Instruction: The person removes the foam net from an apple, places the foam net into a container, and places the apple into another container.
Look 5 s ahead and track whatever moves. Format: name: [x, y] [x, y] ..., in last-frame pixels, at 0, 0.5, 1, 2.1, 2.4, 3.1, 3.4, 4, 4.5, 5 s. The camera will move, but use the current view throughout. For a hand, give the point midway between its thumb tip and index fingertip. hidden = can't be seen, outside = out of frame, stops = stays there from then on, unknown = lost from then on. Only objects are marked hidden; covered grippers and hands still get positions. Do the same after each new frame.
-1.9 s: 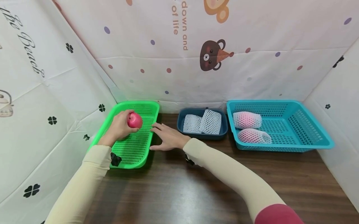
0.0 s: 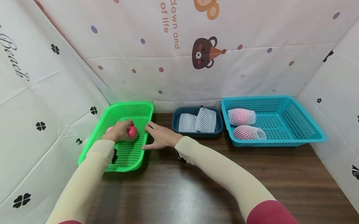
left hand: [133, 133] [133, 135] [133, 135] [136, 130] [136, 124] [138, 112] [142, 111] [149, 111] [158, 112] [170, 115]
right hand: [143, 141] [143, 141] [143, 141] [143, 141] [143, 139] [155, 131] [162, 126] [174, 119] [184, 117] [194, 113]

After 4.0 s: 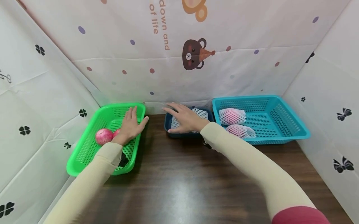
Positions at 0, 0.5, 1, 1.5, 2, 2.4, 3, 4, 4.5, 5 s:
left hand: [141, 112] [150, 113] [161, 116] [173, 119] [186, 123] [195, 126] [208, 129] [221, 132] [222, 131] [224, 131]
right hand: [166, 120] [176, 118] [186, 114] [196, 109] [203, 106] [207, 105] [216, 107] [225, 109] stops

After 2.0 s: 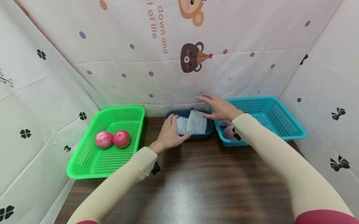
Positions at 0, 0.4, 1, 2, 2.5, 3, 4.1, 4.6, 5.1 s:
white foam net: [227, 121] [227, 121] [227, 121] [227, 121] [227, 121] [227, 121] [219, 117] stops
left hand: [185, 125] [194, 127] [206, 130] [219, 133] [220, 132] stops
right hand: [201, 107] [205, 106] [214, 109] [223, 111] [224, 110] [225, 111] [225, 118] stops

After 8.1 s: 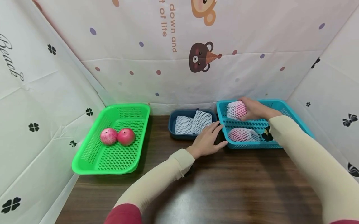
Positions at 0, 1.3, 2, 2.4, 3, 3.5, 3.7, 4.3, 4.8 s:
red apple: [240, 110] [241, 114] [241, 118] [238, 119] [233, 122] [224, 124] [221, 125] [210, 130] [201, 136]
white foam net: [237, 110] [238, 114] [237, 118] [235, 119] [230, 122] [221, 124] [219, 125] [208, 130] [199, 136]
left hand: [227, 134] [215, 130] [204, 131] [199, 131] [190, 133] [185, 135] [184, 135] [180, 137] [176, 137]
right hand: [240, 109] [243, 114] [241, 118] [238, 120] [233, 122] [224, 124] [221, 125] [210, 130] [201, 136]

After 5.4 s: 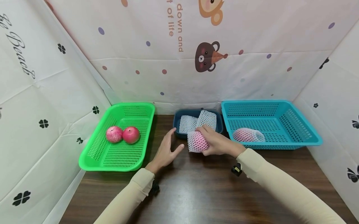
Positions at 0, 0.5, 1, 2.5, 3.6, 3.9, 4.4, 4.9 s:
red apple: [200, 142] [197, 147] [194, 151] [195, 150] [195, 148] stops
white foam net: [198, 142] [195, 147] [192, 151] [193, 150] [195, 148] [195, 148] [195, 148] [198, 147]
left hand: [180, 137] [179, 137] [177, 137] [178, 138] [176, 146] [178, 152] [183, 150] [187, 150]
right hand: [199, 142] [196, 148] [194, 150] [195, 150] [203, 147] [205, 146] [209, 146] [210, 146]

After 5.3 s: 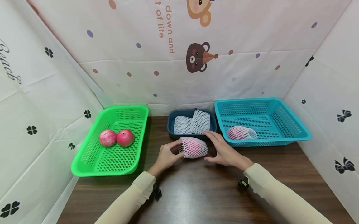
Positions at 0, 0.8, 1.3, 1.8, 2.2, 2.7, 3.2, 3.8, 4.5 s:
red apple: [193, 147] [192, 149] [191, 148] [190, 148] [186, 149] [183, 149] [182, 149] [178, 149] [172, 152]
white foam net: [194, 147] [198, 150] [198, 149] [197, 149] [195, 150] [192, 149] [190, 150] [187, 149] [185, 148]
left hand: [185, 148] [193, 151] [192, 148] [189, 150] [186, 152] [184, 152] [183, 153] [180, 152] [176, 153]
right hand: [205, 146] [206, 147] [207, 148] [205, 150] [202, 151] [199, 150] [197, 149] stops

